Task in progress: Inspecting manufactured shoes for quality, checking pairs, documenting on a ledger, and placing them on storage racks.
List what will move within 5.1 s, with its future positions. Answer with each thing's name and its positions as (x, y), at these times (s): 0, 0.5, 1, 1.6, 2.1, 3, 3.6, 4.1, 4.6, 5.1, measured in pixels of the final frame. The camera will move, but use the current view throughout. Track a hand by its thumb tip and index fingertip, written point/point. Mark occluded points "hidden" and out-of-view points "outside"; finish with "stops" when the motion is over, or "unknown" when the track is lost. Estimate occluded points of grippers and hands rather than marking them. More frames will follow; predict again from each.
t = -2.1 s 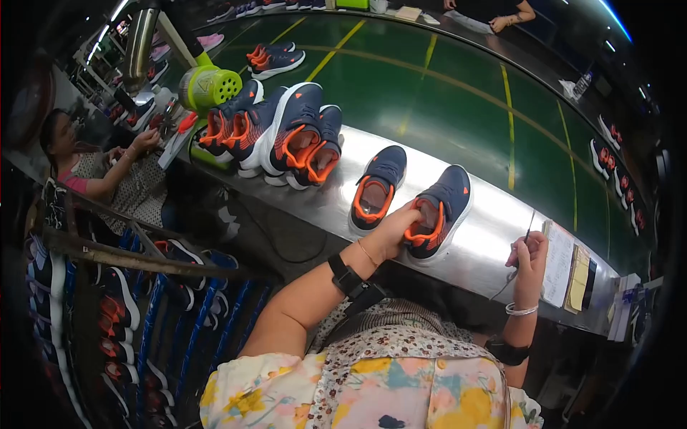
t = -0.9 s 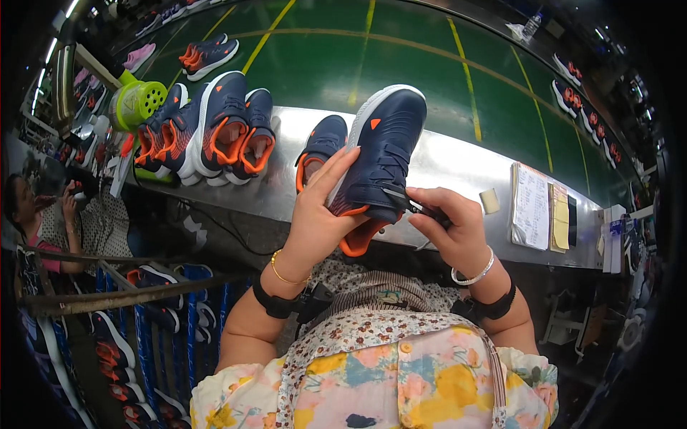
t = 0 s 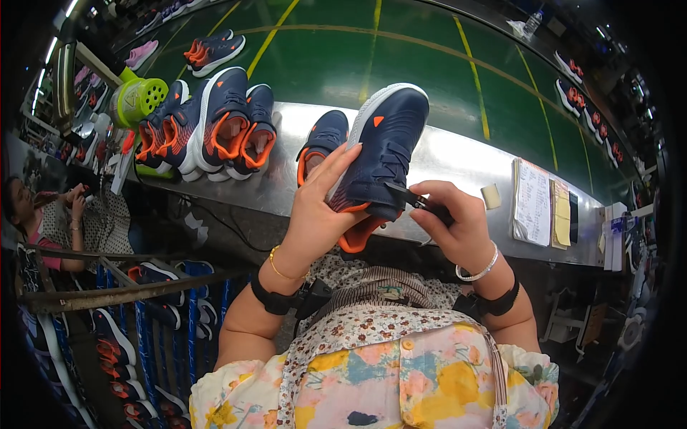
navy and orange sneaker: (381, 161) (384, 162) hidden hidden (391, 172) (390, 178) stops
navy and orange sneaker: (322, 145) (322, 145) (322, 145) (322, 145) (322, 145) (335, 168) (360, 173) stops
thread snips: (415, 199) (419, 202) (418, 204) (418, 200) (448, 178) stops
red pen: hidden hidden hidden hidden hidden hidden hidden (549, 193) (564, 223) (554, 241)
right hand: (413, 216)/(415, 190) (416, 219)/(418, 190) (414, 220)/(416, 192) (415, 217)/(416, 192) (443, 195)/(449, 171) (413, 199)/(421, 171) (434, 189)/(443, 156) (548, 201)/(545, 197) (555, 211)/(552, 204) (539, 220)/(537, 228)

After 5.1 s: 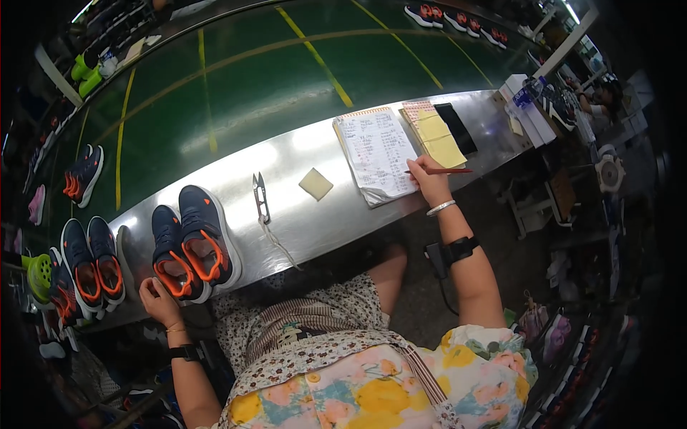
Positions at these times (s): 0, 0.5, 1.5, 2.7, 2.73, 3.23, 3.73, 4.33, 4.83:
navy and orange sneaker: (208, 236) (208, 236) (208, 236) (503, 196) (511, 208) (520, 363) (533, 358) (518, 395) (503, 396)
navy and orange sneaker: (176, 254) (176, 254) (176, 254) (538, 162) (546, 178) (536, 333) (544, 332) (522, 376) (517, 385)
left hand: (153, 279)/(150, 280) (153, 279)/(151, 279) (158, 277)/(154, 272) (287, 164)/(284, 167) (310, 161)/(306, 164) (501, 216)/(498, 216) (542, 218)/(540, 217) (558, 286)/(558, 289) (563, 321)/(561, 328)
right hand: (407, 163)/(411, 171) (404, 165)/(409, 174) (364, 154)/(348, 138) (540, 199)/(515, 191) (544, 211)/(520, 206) (528, 337)/(517, 346) (542, 335)/(524, 355) (525, 374)/(505, 388) (529, 375)/(501, 390)

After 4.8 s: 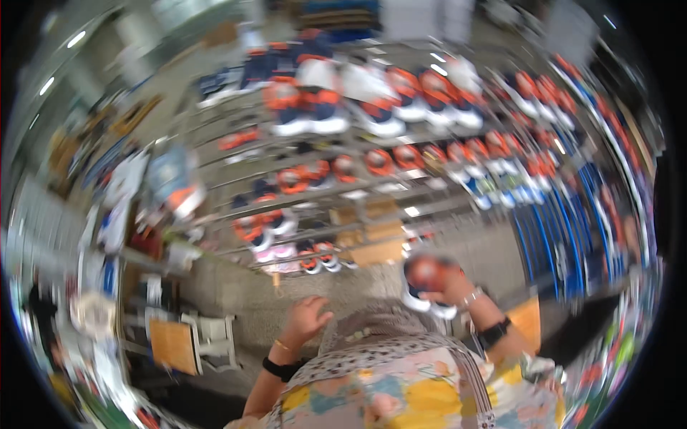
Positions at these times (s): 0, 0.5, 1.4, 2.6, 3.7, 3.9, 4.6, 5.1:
navy and orange sneaker: (445, 287) (429, 331) (461, 294) (435, 301) (415, 237) (352, 213) (263, 215) (260, 217)
navy and orange sneaker: (421, 281) (409, 315) (436, 281) (426, 273) (378, 250) (320, 235) (234, 234) (234, 221)
pair of navy and orange sneakers: (263, 220) (263, 220) (264, 205) (250, 163) stops
pair of navy and orange sneakers: (304, 174) (304, 174) (304, 174) (303, 161) (296, 151) stops
left hand: (331, 315)/(327, 301) (322, 316)/(322, 300) (286, 219)/(267, 210) (331, 184)/(322, 165) (306, 196)/(300, 181) (279, 234)/(273, 225) (237, 257)/(230, 244) (265, 279)/(269, 276)
right hand: (420, 300)/(438, 289) (404, 329)/(423, 329) (430, 296)/(451, 300) (419, 291)/(436, 293) (395, 294)/(405, 268) (350, 269)/(347, 245) (241, 256)/(239, 235) (414, 288)/(425, 278)

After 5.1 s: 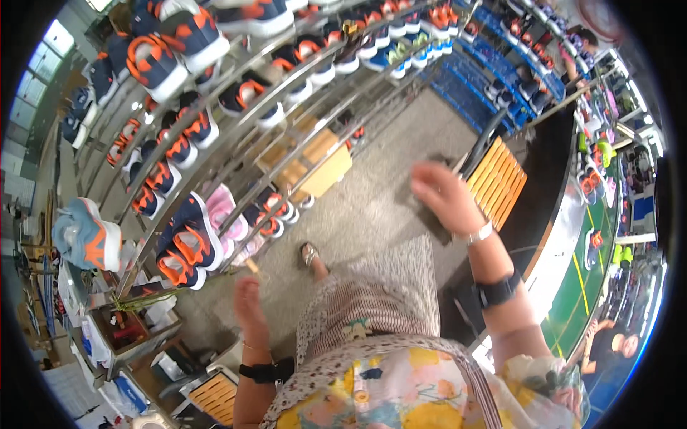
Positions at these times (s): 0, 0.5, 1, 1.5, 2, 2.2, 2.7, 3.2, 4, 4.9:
left hand: (248, 291)/(250, 284) (323, 274)/(320, 266) (301, 224)/(297, 216) (249, 89)/(248, 78) (236, 98)/(234, 90) (266, 52)/(261, 46) outside outside outside (259, 31)/outside
right hand: (412, 192)/(414, 174) (448, 264)/(446, 249) (436, 181)/(429, 164) outside outside outside (348, 8)/outside outside outside outside

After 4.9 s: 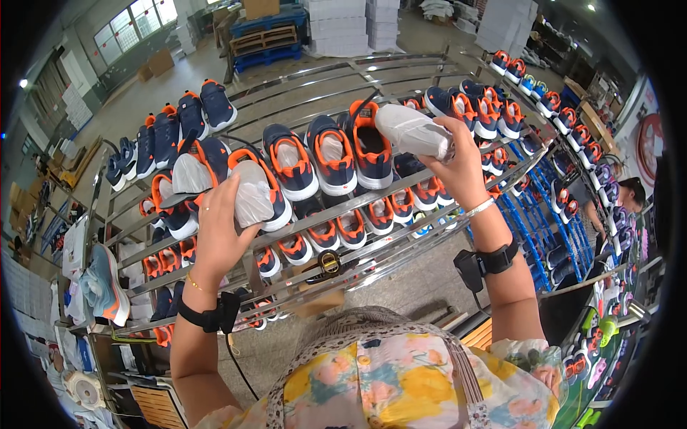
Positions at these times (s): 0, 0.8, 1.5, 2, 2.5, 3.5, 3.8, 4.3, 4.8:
white paper shoe stuffing: (413, 132) (380, 131) (380, 137) (380, 139) (379, 141) (406, 200) hidden hidden hidden
navy and orange sneaker: (370, 145) (370, 145) (377, 147) (375, 150) (375, 145) (408, 189) (413, 183) (409, 188) (414, 188)
left hand: (254, 225)/(237, 174) (223, 275)/(191, 239) (211, 281)/(195, 256) (226, 283)/(210, 262) (288, 288)/(282, 265) (369, 171)/(379, 172) (425, 177)/(417, 153) (408, 186)/(418, 173) (413, 188)/(424, 175)
right hand: (427, 157)/(440, 122) (374, 130)/(393, 119) (386, 145)/(369, 123) (386, 142)/(367, 116) (374, 124)/(374, 103) (421, 186)/(407, 178) (415, 193)/(417, 146) (424, 191)/(421, 171) (424, 139)/(416, 110)

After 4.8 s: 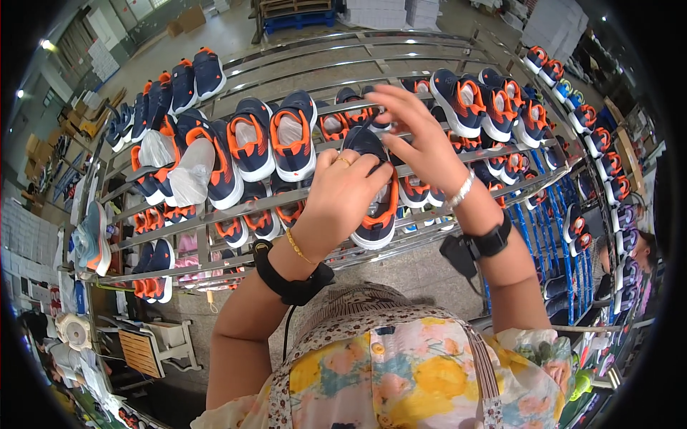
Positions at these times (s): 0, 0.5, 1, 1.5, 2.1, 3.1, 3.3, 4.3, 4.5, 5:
white paper shoe stuffing: hidden (374, 201) (358, 163) hidden hidden hidden hidden hidden hidden hidden
navy and orange sneaker: (371, 188) (372, 189) (352, 166) (331, 119) (343, 121) (452, 162) (551, 213) hidden hidden hidden
navy and orange sneaker: (293, 137) (293, 137) (293, 137) (293, 137) (289, 120) (396, 125) (536, 166) hidden hidden hidden
left hand: (371, 188)/(389, 174) (376, 186)/(384, 173) (306, 226)/(307, 203) (213, 271)/(209, 258) (223, 252)/(223, 240) (228, 237)/(234, 231) (249, 207)/(261, 211) (460, 191)/(458, 183) (330, 196)/(331, 190) (224, 205)/(173, 170)
right hand: (394, 130)/(385, 93) (405, 173)/(409, 164) (366, 214)/(374, 177) (327, 162)/(316, 128) (310, 157)/(328, 124) (400, 189)/(423, 154) (524, 217)/(541, 195) (559, 193)/(566, 184) (572, 195)/(581, 192) (270, 202)/(243, 143)

